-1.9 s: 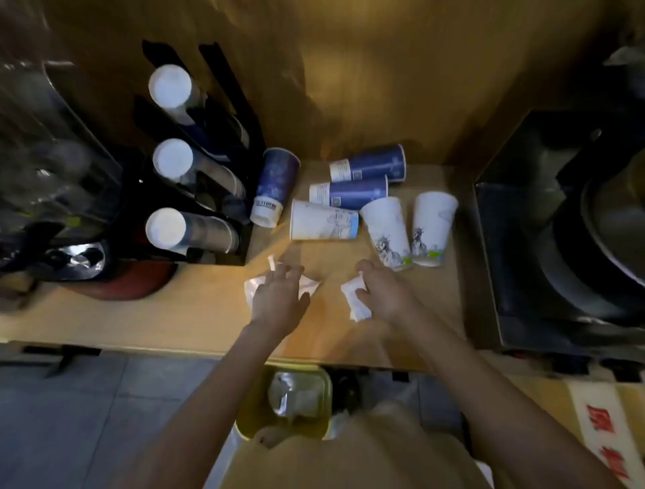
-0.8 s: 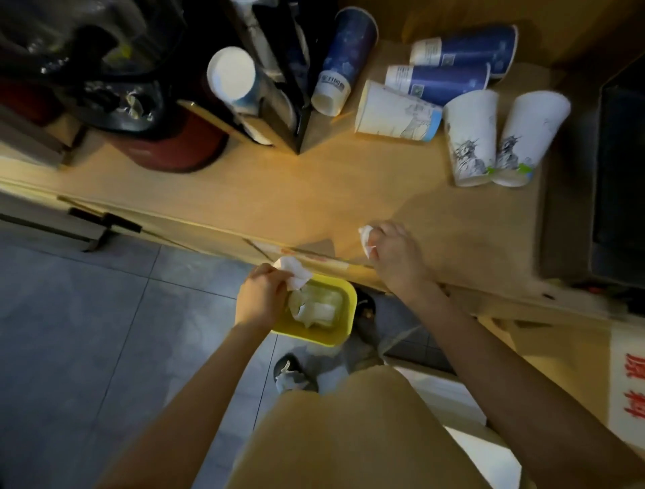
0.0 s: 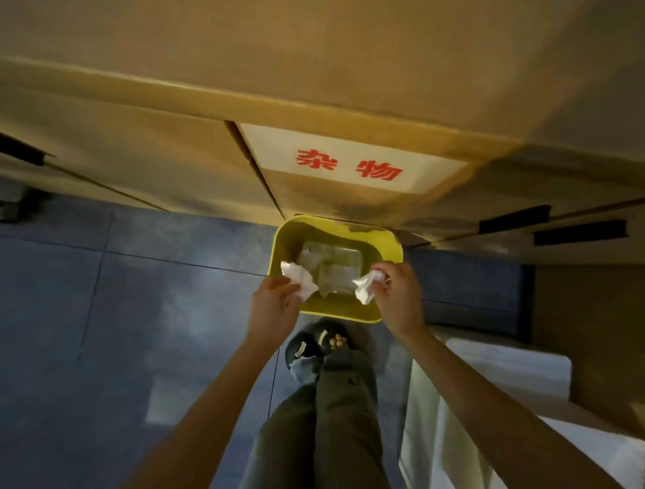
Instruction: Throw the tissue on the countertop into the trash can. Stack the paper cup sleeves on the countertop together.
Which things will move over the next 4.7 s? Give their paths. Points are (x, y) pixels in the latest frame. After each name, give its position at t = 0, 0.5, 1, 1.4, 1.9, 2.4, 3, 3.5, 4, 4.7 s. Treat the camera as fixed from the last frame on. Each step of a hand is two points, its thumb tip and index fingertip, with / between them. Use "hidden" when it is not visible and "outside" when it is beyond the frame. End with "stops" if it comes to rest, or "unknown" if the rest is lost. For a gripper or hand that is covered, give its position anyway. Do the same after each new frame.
crumpled white tissue: (299, 279) (310, 261) (320, 264) (320, 264) (320, 264) hidden hidden hidden hidden hidden
crumpled white tissue: (368, 285) (343, 267) (345, 268) (345, 268) (345, 268) hidden hidden hidden hidden hidden
left hand: (294, 295)/(296, 287) (319, 273)/(314, 257) (316, 265)/(313, 260) (367, 97)/(337, 117) unknown
right hand: (374, 282)/(371, 270) (344, 278)/(348, 265) (347, 257)/(343, 256) (465, 127)/(451, 135) unknown

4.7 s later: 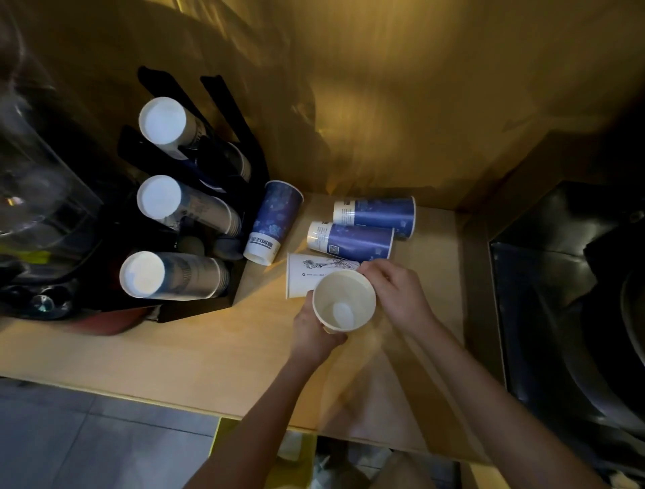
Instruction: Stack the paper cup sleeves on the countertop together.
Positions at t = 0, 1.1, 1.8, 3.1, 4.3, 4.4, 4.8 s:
white paper cup with green mark: (339, 315) (313, 320) (313, 321) (255, 300) hidden hidden hidden
white paper cup with green mark: (344, 300) (313, 308) hidden hidden hidden hidden hidden
white paper cup with blue base: (314, 274) (345, 214) (313, 307) (251, 286) stops
blue paper cup: (351, 241) (351, 241) (351, 241) (335, 277) (349, 272) (374, 255) (345, 265)
blue paper cup: (375, 215) (375, 215) (375, 215) (375, 215) (379, 227) (383, 223) (389, 216)
left hand: (348, 336)/(324, 295) (319, 344)/(293, 302) (323, 336)/(297, 301) (287, 321)/(273, 345) (373, 285)/(375, 236) (383, 276)/(365, 222) (367, 285)/(328, 243)
right hand: (361, 264)/(356, 275) (340, 226)/(376, 170) (311, 344)/(325, 276) (303, 284)/(300, 257) (400, 254)/(411, 215) (394, 259)/(411, 224) (399, 233)/(429, 214)

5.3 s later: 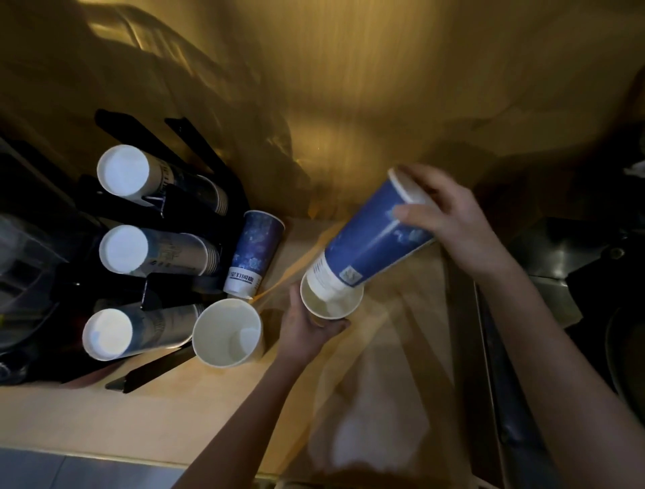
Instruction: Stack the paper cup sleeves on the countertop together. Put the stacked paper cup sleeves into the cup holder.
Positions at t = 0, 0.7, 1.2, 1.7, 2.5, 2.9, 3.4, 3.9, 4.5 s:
blue paper cup: (331, 299) (322, 311) (309, 306) (310, 305) (309, 303) (315, 295) (322, 285) (331, 273) (144, 141)
blue paper cup: (371, 237) (322, 288) (308, 285) (307, 284) (308, 286) (304, 301) (316, 284) (329, 264) (158, 235)
blue paper cup: (254, 253) (254, 253) (254, 253) (253, 251) (312, 171) (313, 251) (307, 284) (329, 234) (166, 253)
left hand: (348, 325)/(311, 278) (351, 323)/(313, 283) (334, 318)/(294, 277) (330, 314)/(293, 275) (330, 318)/(292, 278) (331, 320)/(291, 278) (333, 318)/(291, 281) (356, 288)/(308, 233) (148, 189)/(192, 139)
right hand: (389, 210)/(393, 164) (298, 295)/(308, 264) (280, 216)/(284, 229) (254, 226)/(274, 242) (336, 151)/(345, 146) (315, 278)/(336, 204) (305, 312)/(327, 256) (370, 243)/(356, 277) (155, 140)/(161, 163)

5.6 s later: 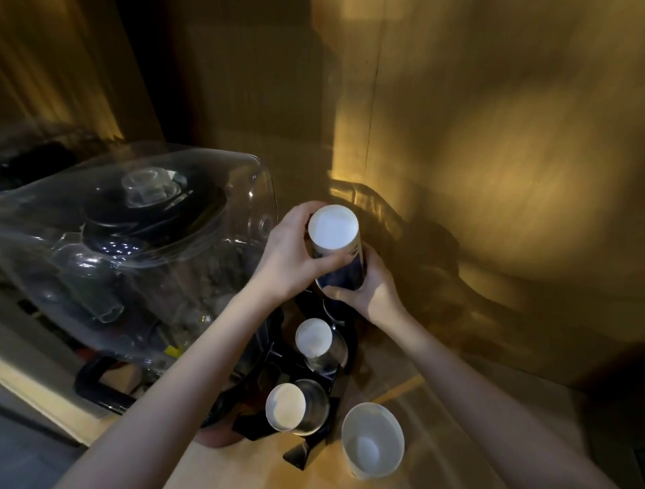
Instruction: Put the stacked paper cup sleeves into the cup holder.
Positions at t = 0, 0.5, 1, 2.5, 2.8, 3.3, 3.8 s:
white paper cup with blue base: (372, 441) (372, 441) (372, 441) (394, 479) (391, 440) (347, 375) (265, 400)
blue paper cup: (336, 245) (338, 270) (337, 269) (334, 282) stops
left hand: (350, 254)/(329, 203) (352, 286)/(336, 248) (351, 283)/(332, 251) outside/(385, 421) outside/(391, 392) outside/(316, 423) (268, 444)/(232, 355)
right hand: (323, 290)/(352, 243) (344, 293)/(349, 255) (344, 294)/(344, 257) (414, 452)/(411, 467) (417, 436)/outside (341, 410)/(327, 381) (250, 449)/(288, 371)

